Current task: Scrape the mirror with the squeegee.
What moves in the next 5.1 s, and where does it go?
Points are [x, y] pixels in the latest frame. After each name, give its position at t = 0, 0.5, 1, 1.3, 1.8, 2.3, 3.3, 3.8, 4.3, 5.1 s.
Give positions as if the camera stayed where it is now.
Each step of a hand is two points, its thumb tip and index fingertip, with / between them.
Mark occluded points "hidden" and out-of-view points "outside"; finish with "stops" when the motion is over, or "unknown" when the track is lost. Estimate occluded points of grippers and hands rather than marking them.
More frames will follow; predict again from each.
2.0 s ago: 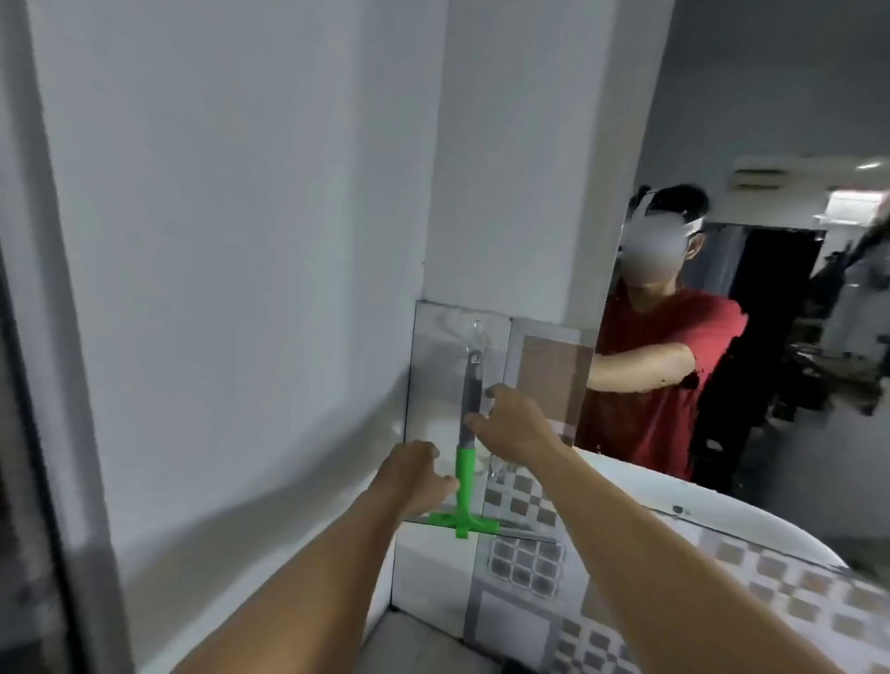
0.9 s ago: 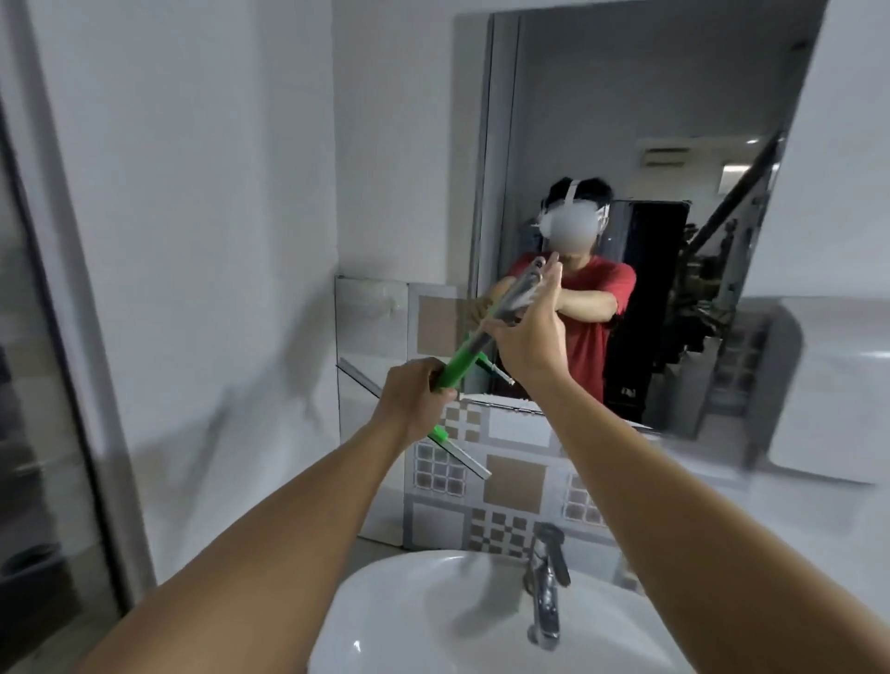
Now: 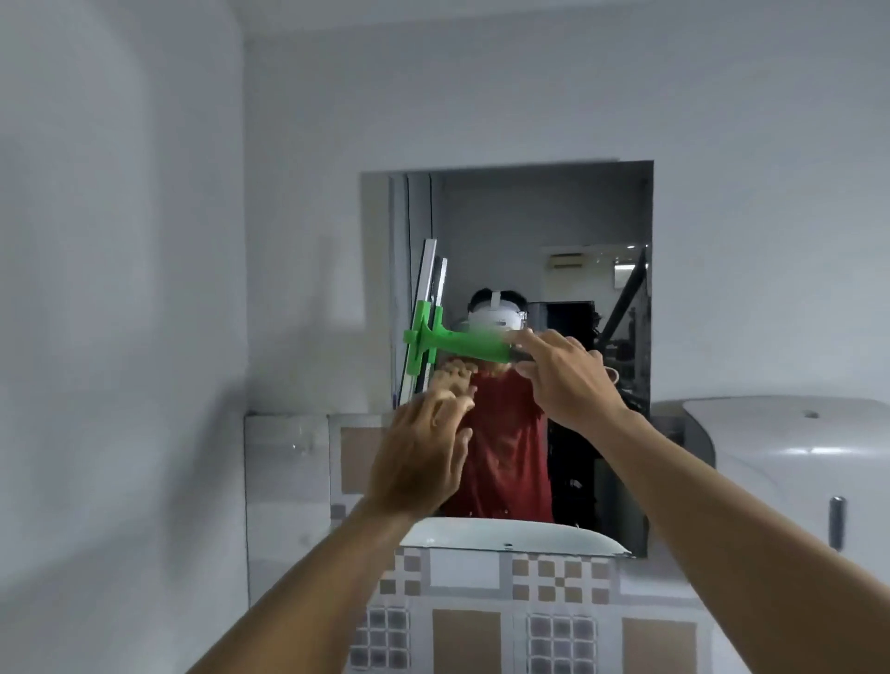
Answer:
green and grey squeegee: [466, 343] [441, 267] [454, 263] [518, 256] [581, 258] [586, 314] [464, 353] [535, 358] [597, 383] [455, 446]
left hand: [465, 428]/[467, 405] [449, 442]/[460, 382] [449, 446]/[458, 383] [447, 450]/[457, 385] [445, 458]/[456, 390] [446, 457]/[449, 394] [433, 497]/[426, 440] [433, 445]/[429, 412] [436, 332]/[436, 280] [431, 338]/[435, 284]
right hand: [520, 362]/[504, 334] [501, 271]/[462, 242] [520, 272]/[477, 237] [577, 280]/[547, 238] [613, 304]/[616, 257] [584, 390]/[604, 321] [503, 405]/[480, 348] [611, 398]/[565, 345] [628, 453]/[621, 388] [453, 530]/[466, 466]

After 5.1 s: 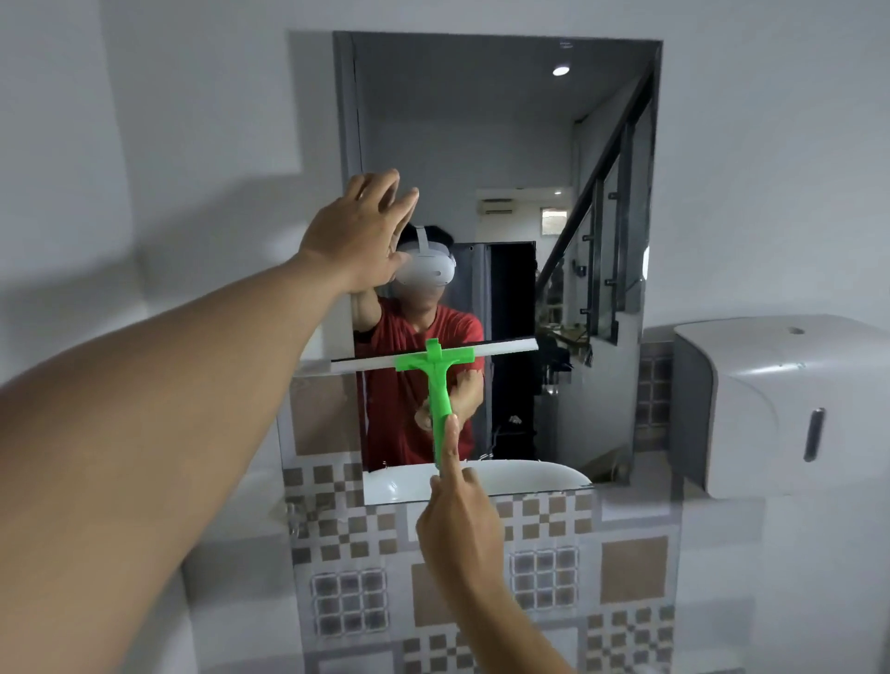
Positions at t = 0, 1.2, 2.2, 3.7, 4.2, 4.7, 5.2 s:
green and grey squeegee: [439, 393] [570, 422] [473, 483] [591, 478] [591, 520] [590, 555] [633, 567]
left hand: [402, 264]/[404, 194] [416, 332]/[419, 267] [403, 334]/[411, 273] [457, 413]/[462, 350] [458, 419]/[464, 356] [460, 415]/[474, 359] [513, 456]/[515, 395]
right hand: [443, 488]/[458, 415] [605, 504]/[601, 430] [451, 570]/[494, 505] [652, 554]/[625, 479] [617, 619]/[624, 536] [615, 651]/[616, 559] [705, 658]/[682, 606]

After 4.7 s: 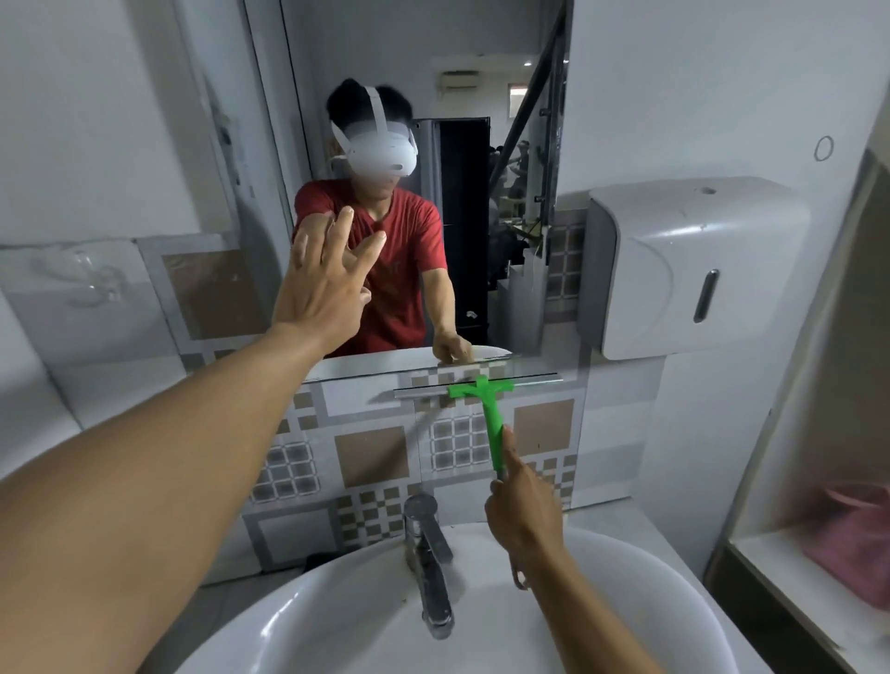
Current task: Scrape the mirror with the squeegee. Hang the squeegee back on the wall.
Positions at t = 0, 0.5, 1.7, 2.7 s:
green and grey squeegee: [492, 417] [518, 421] [301, 504] [129, 433]
left hand: [364, 292]/[375, 231] [408, 326]/[411, 265] [330, 416]/[332, 384] [114, 369]/[83, 330]
right hand: [507, 491]/[515, 419] [569, 486]/[557, 449] [337, 318]/[360, 255] [103, 313]/[88, 282]

